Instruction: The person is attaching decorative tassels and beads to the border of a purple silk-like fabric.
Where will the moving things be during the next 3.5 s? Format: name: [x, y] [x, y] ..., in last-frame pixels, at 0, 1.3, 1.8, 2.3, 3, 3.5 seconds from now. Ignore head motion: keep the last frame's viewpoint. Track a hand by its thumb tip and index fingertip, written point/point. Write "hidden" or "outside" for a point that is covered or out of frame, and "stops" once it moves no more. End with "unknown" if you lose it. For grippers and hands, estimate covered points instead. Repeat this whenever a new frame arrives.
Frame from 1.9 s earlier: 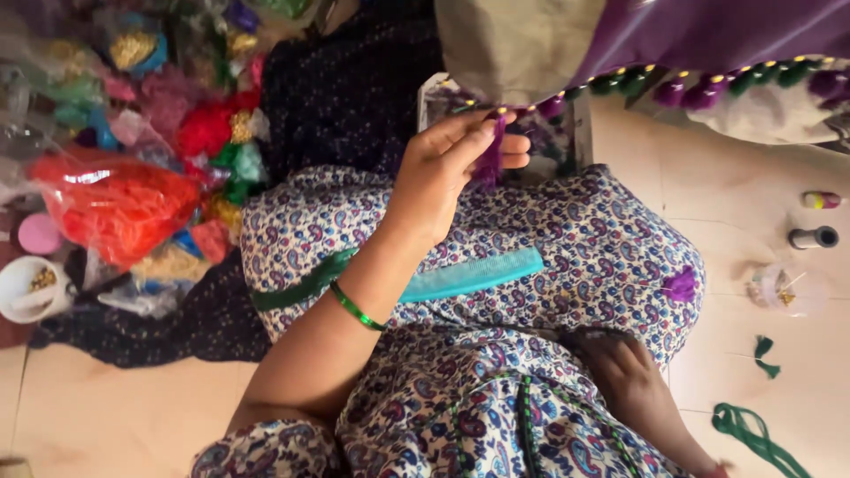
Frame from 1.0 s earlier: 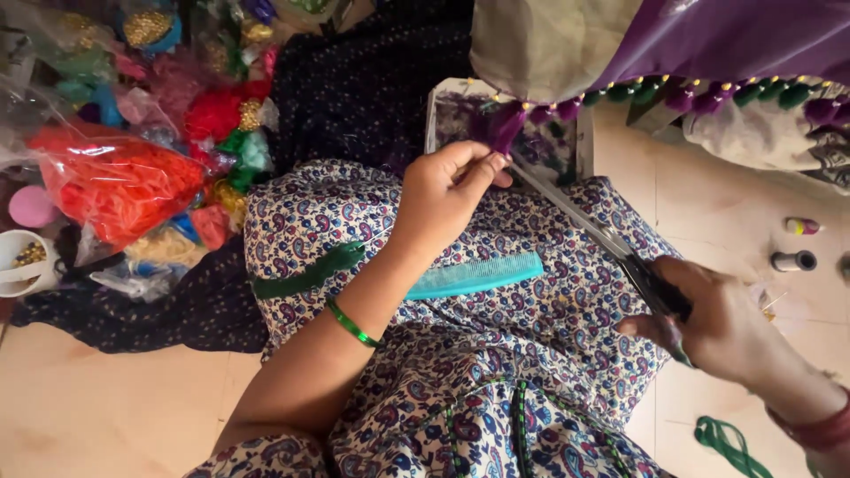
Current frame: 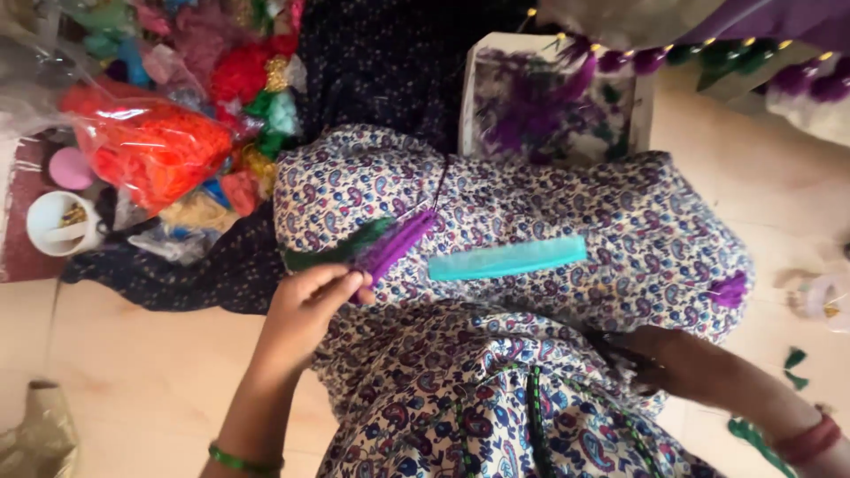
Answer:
long strand of purple silk thread: [397, 246] [695, 259] [633, 199] [571, 226] [556, 217] [583, 220]
left hand: [357, 279]/[369, 280] [659, 269]/[665, 260] [557, 160]/[554, 149] [554, 236]/[551, 232] [532, 221]/[533, 236] [537, 255]/[547, 276]
right hand: [627, 376]/[616, 346] [723, 278]/[746, 271] outside [847, 305]/outside [615, 276]/[606, 271] [645, 212]/[641, 214]

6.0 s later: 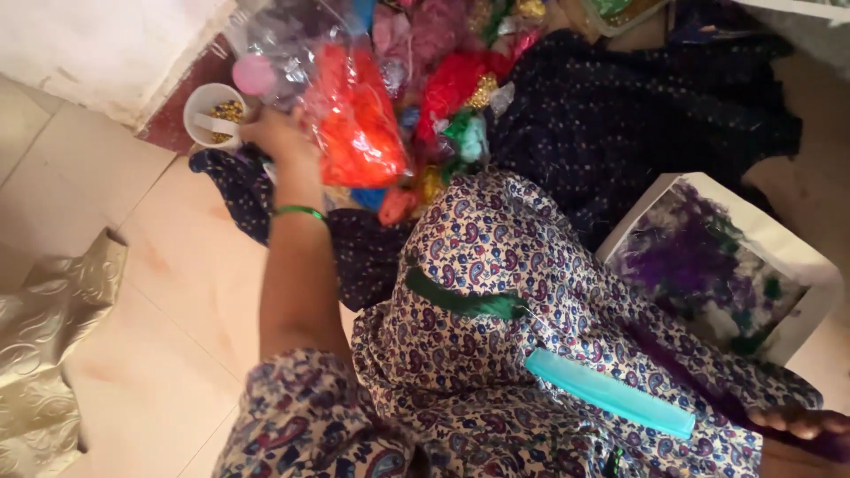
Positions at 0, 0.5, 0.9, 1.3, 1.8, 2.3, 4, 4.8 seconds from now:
long strand of purple silk thread: [691, 378] [691, 393] [692, 407] [692, 424] [744, 395] [680, 460] hidden hidden
loose bundle of purple thread: hidden [307, 52] [284, 68] outside [670, 384] outside outside hidden
clear bag of orange thread: [352, 119] [376, 129] [381, 141] [381, 141] [381, 141] [356, 146] hidden [433, 221]
left hand: [298, 85]/[295, 85] [313, 68]/[313, 61] [258, 50]/[253, 45] outside [646, 312]/[672, 308] [382, 153]/[344, 115] [556, 249]/[562, 234] [618, 417]/[632, 390]

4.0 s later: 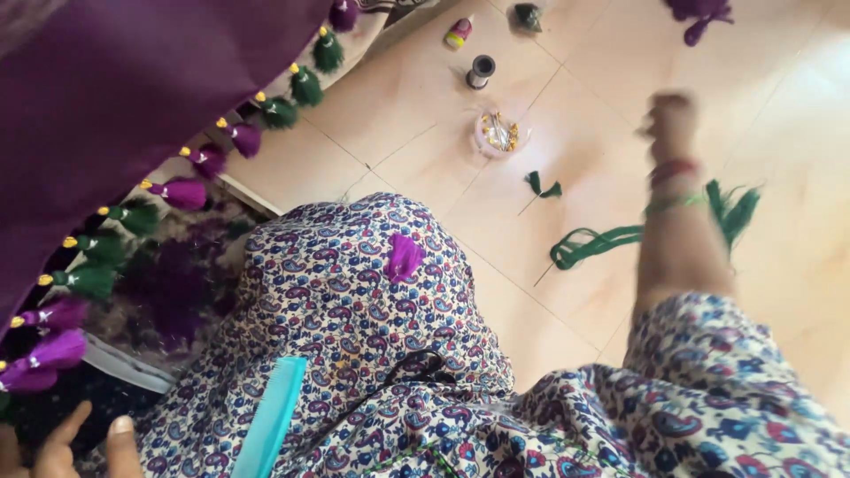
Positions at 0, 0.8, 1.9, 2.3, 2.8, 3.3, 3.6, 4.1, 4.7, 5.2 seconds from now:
purple silk sari with gold border and tassels: [120, 93] [120, 93] [120, 93] [120, 93] [120, 93] [218, 54] [224, 84] stops
short purple thread tassel: hidden hidden [287, 365] [260, 383] [250, 366] [252, 364] [162, 440] [159, 445] [159, 457] hidden
left hand: [118, 427]/[92, 431] [262, 390]/[234, 378] [292, 377]/[273, 352] [266, 395]/[265, 385] [100, 419]/outside [153, 401]/[161, 380] [184, 429]/[202, 409] [172, 447]/[198, 432] [166, 467]/[200, 456] outside/[158, 464]
right hand: [655, 100]/[655, 93] [412, 151]/[407, 150] [302, 341]/[292, 335] [256, 376]/[242, 370] [268, 356]/[256, 353] [248, 360]/[239, 355] [173, 422]/[109, 460] [193, 393]/[134, 426] [180, 409]/[138, 437] outside

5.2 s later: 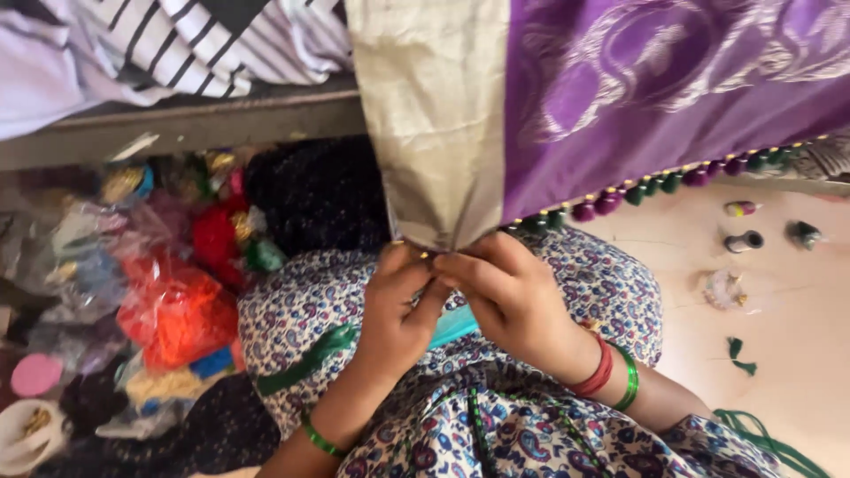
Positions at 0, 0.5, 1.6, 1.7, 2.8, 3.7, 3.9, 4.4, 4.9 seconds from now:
purple silk sari with gold border and tassels: [551, 106] [587, 86] [567, 86] [570, 85] [505, 96] [559, 52] [550, 57] [543, 94] [559, 71]
short purple thread tassel: hidden hidden [480, 249] [482, 248] [413, 262] [456, 226] [457, 236] [461, 238] [445, 245]
left hand: [451, 277]/[455, 269] [459, 279]/[467, 268] [462, 268]/[458, 279] [460, 269]/[458, 277] [404, 253]/[419, 250] [436, 222]/[442, 217] [450, 223]/[459, 223] [424, 247]/[419, 234] [444, 228]/[458, 233]
right hand: [462, 277]/[454, 257] [474, 280]/[476, 274] [546, 234]/[565, 223] [550, 236]/[571, 224] [679, 324]/[683, 312] [456, 232]/[444, 227] [454, 238]/[441, 225] [459, 242]/[443, 253] [453, 278]/[446, 294]

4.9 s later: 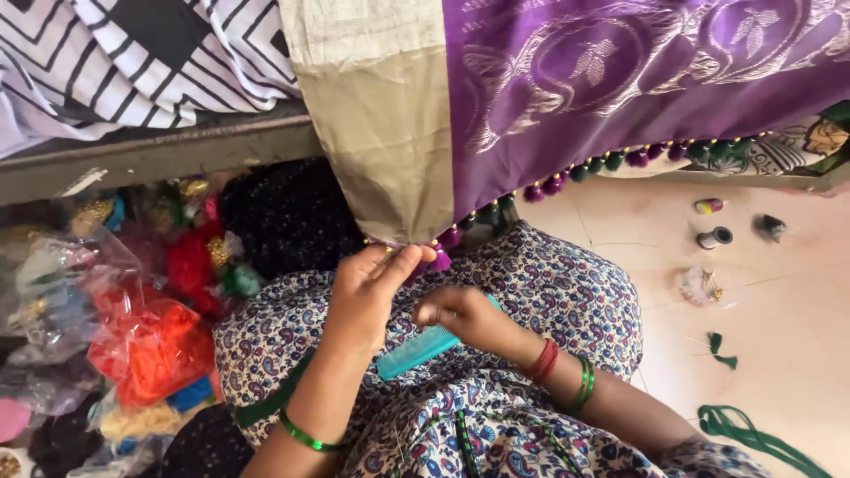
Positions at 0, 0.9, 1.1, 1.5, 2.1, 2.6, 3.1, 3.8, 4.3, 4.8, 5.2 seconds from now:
purple silk sari with gold border and tassels: [505, 100] [500, 116] [491, 121] [488, 120] [497, 113] [521, 87] [505, 80] [507, 85] [499, 86] [500, 80] [526, 67]
turquoise comb: [428, 345] [484, 259] [493, 290] [494, 320] [433, 367] [440, 345] stops
short purple thread tassel: [417, 270] [405, 294] [407, 283] [402, 286] [414, 270] [435, 267] [426, 253] [438, 264] hidden hidden hidden
left hand: [414, 253]/[429, 257] [413, 249]/[428, 259] [407, 251]/[423, 262] [403, 249]/[418, 261] [421, 269]/[431, 271] [434, 282]/[421, 264] [425, 261]/[431, 260] [436, 263]/[447, 256] [424, 259]/[432, 255] [422, 259]/[427, 252] [429, 258]/[440, 254]
right hand: [432, 300]/[426, 316] [485, 263]/[453, 254] [495, 291]/[460, 297] [491, 317]/[460, 331] [460, 370]/[434, 353] [437, 251]/[432, 261] [437, 273]/[450, 238] [451, 269]/[436, 270] outside unknown

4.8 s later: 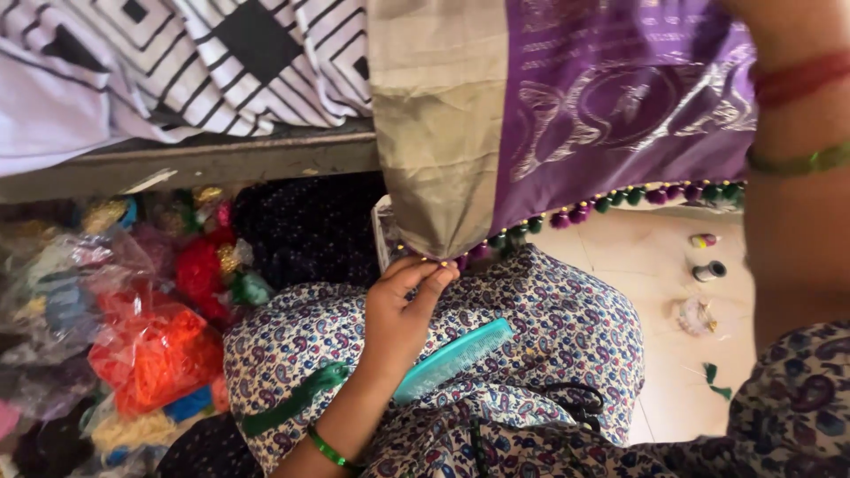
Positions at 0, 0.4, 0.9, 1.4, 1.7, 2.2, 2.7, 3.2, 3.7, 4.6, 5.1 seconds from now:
purple silk sari with gold border and tassels: [538, 113] [561, 104] [550, 115] [550, 114] [556, 117] [537, 133] [530, 150] [532, 149] [533, 137] [572, 111] [564, 114]
needle with thin gold thread: hidden [483, 254] [539, 309] [621, 289] [433, 319] [431, 313] [440, 313] [434, 309] [486, 309] [418, 262] [401, 249]
left hand: [446, 274]/[451, 267] [452, 273]/[461, 271] [429, 260]/[440, 258] [432, 264]/[442, 260] [445, 274]/[455, 272] [444, 271]/[458, 272] [435, 258]/[448, 257] [435, 259]/[448, 257] [426, 268]/[440, 267] [437, 280]/[442, 273] [410, 265]/[407, 251]

